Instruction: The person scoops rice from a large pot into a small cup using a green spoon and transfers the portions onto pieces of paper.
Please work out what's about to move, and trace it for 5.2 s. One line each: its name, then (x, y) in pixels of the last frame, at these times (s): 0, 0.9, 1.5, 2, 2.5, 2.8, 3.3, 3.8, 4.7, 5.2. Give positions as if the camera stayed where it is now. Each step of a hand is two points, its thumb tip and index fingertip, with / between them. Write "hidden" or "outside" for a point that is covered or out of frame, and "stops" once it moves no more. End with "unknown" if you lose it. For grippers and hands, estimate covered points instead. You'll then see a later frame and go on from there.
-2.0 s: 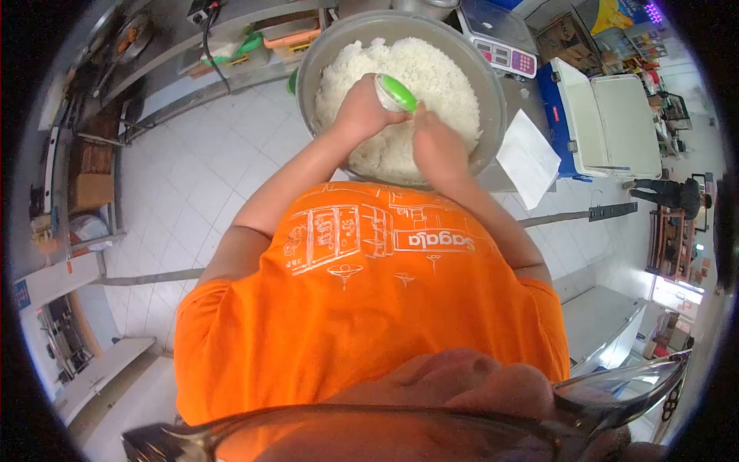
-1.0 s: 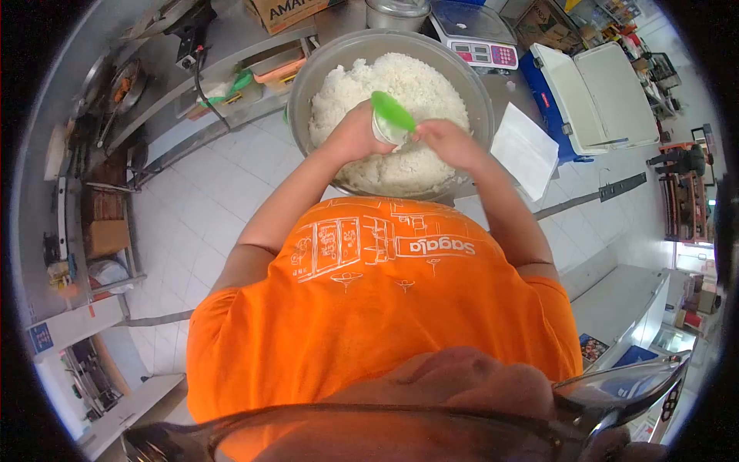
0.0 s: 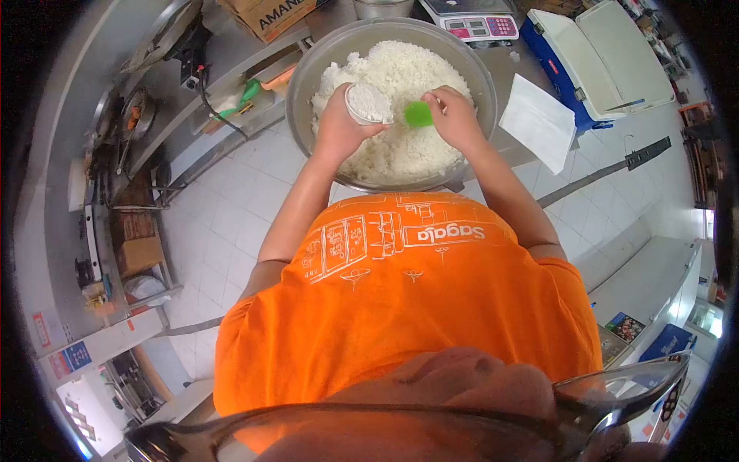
small white cup: (368, 104) (560, 98) (545, 108) (547, 81) (481, 71) (461, 79) (395, 140) (288, 200) (318, 187) (314, 188)
green plastic rice spoon: (420, 113) (414, 119) (414, 119) (414, 119) (414, 119) (414, 119) (415, 115) (416, 110) (380, 144) (444, 106)
left hand: (385, 126)/(356, 88) (421, 121)/(401, 83) (429, 93)/(405, 38) (369, 315)/(365, 317) (383, 304)/(379, 304) (386, 310)/(383, 309) (432, 164)/(371, 122) (307, 205)/(277, 190) (333, 198)/(311, 169) (327, 202)/(310, 173)
right hand: (426, 99)/(426, 99) (573, 92)/(566, 85) (555, 107)/(551, 98) (567, 88)/(558, 77) (507, 66)/(487, 55) (484, 73)/(461, 68) (401, 139)/(383, 154) (442, 114)/(443, 113) (393, 136)/(398, 136) (467, 106)/(476, 104)

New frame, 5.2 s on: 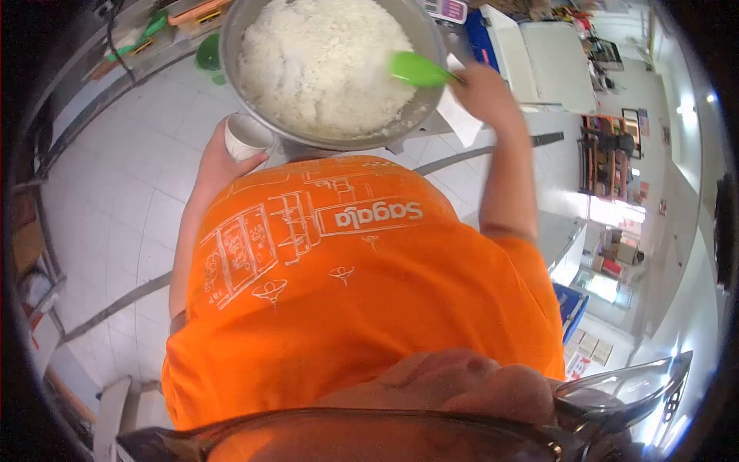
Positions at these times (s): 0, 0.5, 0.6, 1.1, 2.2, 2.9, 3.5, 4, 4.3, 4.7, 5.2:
small white cup: (246, 136) (211, 122) (197, 116) (234, 127) (255, 134) (255, 135) (299, 65) (314, 66) (239, 75) (221, 135) (233, 149)
green plastic rice spoon: (421, 72) (431, 92) (434, 97) (442, 117) (323, 106) (337, 120) (332, 52) (326, 69) (361, 36) (370, 47) (388, 24)
left hand: (263, 155)/(243, 118) (229, 135)/(200, 104) (217, 125)/(187, 97) (249, 145)/(225, 104) (281, 147)/(247, 114) (282, 146)/(245, 110) (320, 92)/(287, 48) (333, 91)/(310, 44) (264, 93)/(228, 55) (245, 146)/(209, 122) (250, 160)/(216, 136)
right hand: (450, 80)/(454, 80) (452, 245)/(456, 249) (455, 238)/(458, 241) (465, 107)/(463, 104) (338, 103)/(346, 103) (347, 116)/(353, 117) (358, 68)/(354, 57) (355, 87)/(356, 89) (386, 48)/(391, 46) (382, 57)/(383, 60) (405, 30)/(404, 29)

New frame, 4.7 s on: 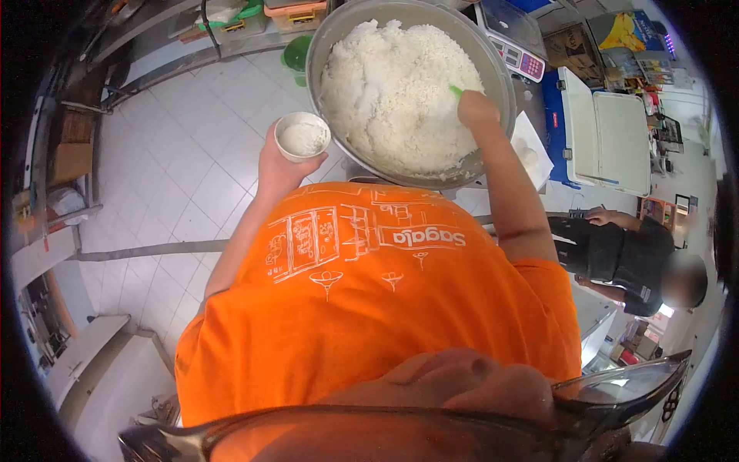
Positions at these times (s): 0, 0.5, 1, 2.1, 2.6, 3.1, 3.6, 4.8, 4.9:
small white cup: (301, 136) (308, 153) (319, 154) (320, 156) (321, 156) (318, 155) (318, 155) (396, 86) (402, 82)
green plastic rice spoon: (456, 91) (477, 72) (439, 106) (429, 124) (429, 64) (465, 80) (428, 107) (443, 88) (428, 77)
left hand: (322, 155)/(293, 121) (322, 169)/(296, 135) (342, 169)/(323, 142) (337, 165)/(323, 138) (342, 172)/(324, 141) (339, 169)/(325, 143) (341, 168)/(326, 144) (405, 119)/(387, 69) (414, 117)/(393, 65)
right hand: (466, 104)/(466, 107) (491, 82)/(491, 81) (459, 115)/(458, 113) (448, 128)/(446, 124) (441, 75)/(440, 73) (480, 91)/(478, 89) (443, 118)/(445, 117) (456, 108)/(452, 87) (455, 113)/(458, 85)

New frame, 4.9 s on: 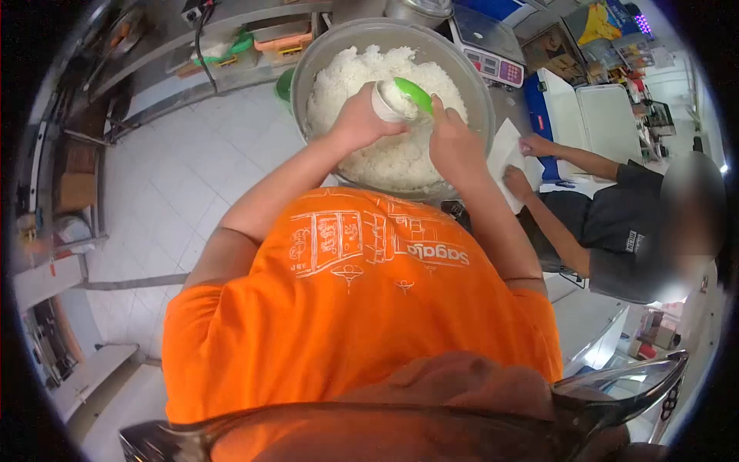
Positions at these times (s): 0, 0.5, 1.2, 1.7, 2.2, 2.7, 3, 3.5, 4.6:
small white cup: (394, 102) (393, 104) (388, 105) (388, 114) (379, 106) (441, 115) (521, 155) (521, 127) (299, 174)
green plastic rice spoon: (416, 96) (420, 108) (402, 110) (400, 101) (384, 113) (389, 117) (392, 119) (392, 119) (417, 134)
left hand: (406, 131)/(384, 88) (405, 132)/(388, 87) (398, 131)/(387, 83) (395, 135)/(388, 91) (392, 130)/(384, 88) (437, 150)/(431, 76) (374, 141)/(365, 111) (378, 160)/(372, 131) (316, 193)/(292, 159)
right hand: (441, 125)/(441, 100) (439, 133)/(432, 137) (427, 135)/(421, 142) (428, 126)/(418, 128) (410, 136)/(407, 138) (465, 106)/(440, 93) (533, 147)/(528, 140) (535, 138)/(530, 134) (438, 131)/(438, 132)

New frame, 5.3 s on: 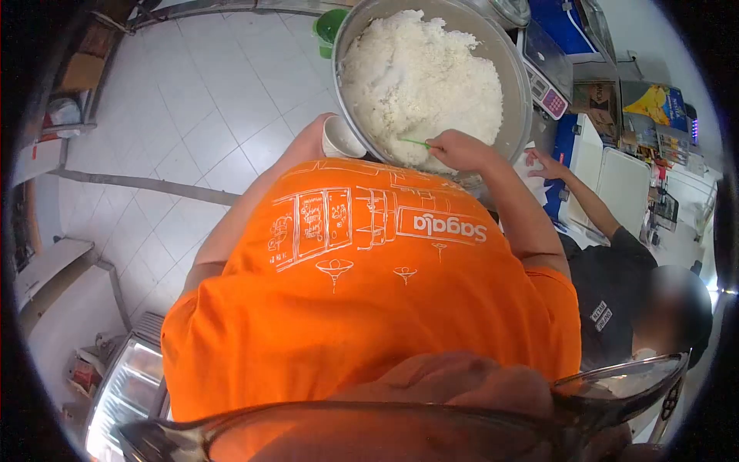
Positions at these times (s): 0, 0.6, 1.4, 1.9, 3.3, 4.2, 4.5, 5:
small white cup: (342, 139) (336, 139) (445, 77) (424, 81) (369, 45) (423, 75) (415, 84) (410, 66)
green plastic rice spoon: (417, 142) (441, 126) (486, 100) (452, 100) (444, 128) (433, 87) (425, 77) (417, 77)
left hand: (353, 159)/(345, 126) (349, 167)/(344, 125) (454, 110)/(435, 53) (420, 104)/(436, 66) (371, 69)/(380, 24) (423, 106)/(432, 64) (403, 105)/(418, 69) (413, 103)/(426, 47)
right hand: (433, 153)/(437, 155) (462, 146)/(462, 147) (504, 141)/(494, 139) (475, 125)/(468, 132) (462, 141)/(456, 134) (451, 116)/(442, 121) (443, 112)/(432, 118) (427, 107)/(417, 114)

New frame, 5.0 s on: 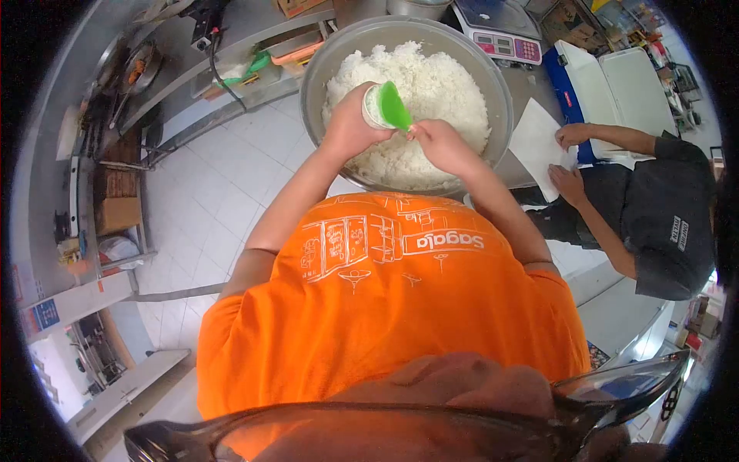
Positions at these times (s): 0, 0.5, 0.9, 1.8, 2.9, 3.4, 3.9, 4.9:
small white cup: (378, 107) (375, 113) (440, 109) (568, 118) (275, 107) (282, 116) (257, 134) (320, 191)
green plastic rice spoon: (395, 109) (398, 116) (427, 150) (427, 150) (427, 150) (427, 150) (427, 150) (388, 138)
left hand: (396, 132)/(380, 86) (387, 135)/(373, 97) (453, 143)/(423, 82) (313, 125)/(293, 106) (295, 106)/(265, 103) (287, 116)/(268, 111) (277, 143)/(235, 116) (336, 207)/(322, 178)
right hand: (412, 128)/(410, 137) (426, 133)/(425, 137) (472, 101)/(441, 99) (578, 128)/(579, 121) (476, 191)/(471, 193) (482, 175)/(474, 179) (503, 149)/(506, 148) (408, 130)/(413, 131)

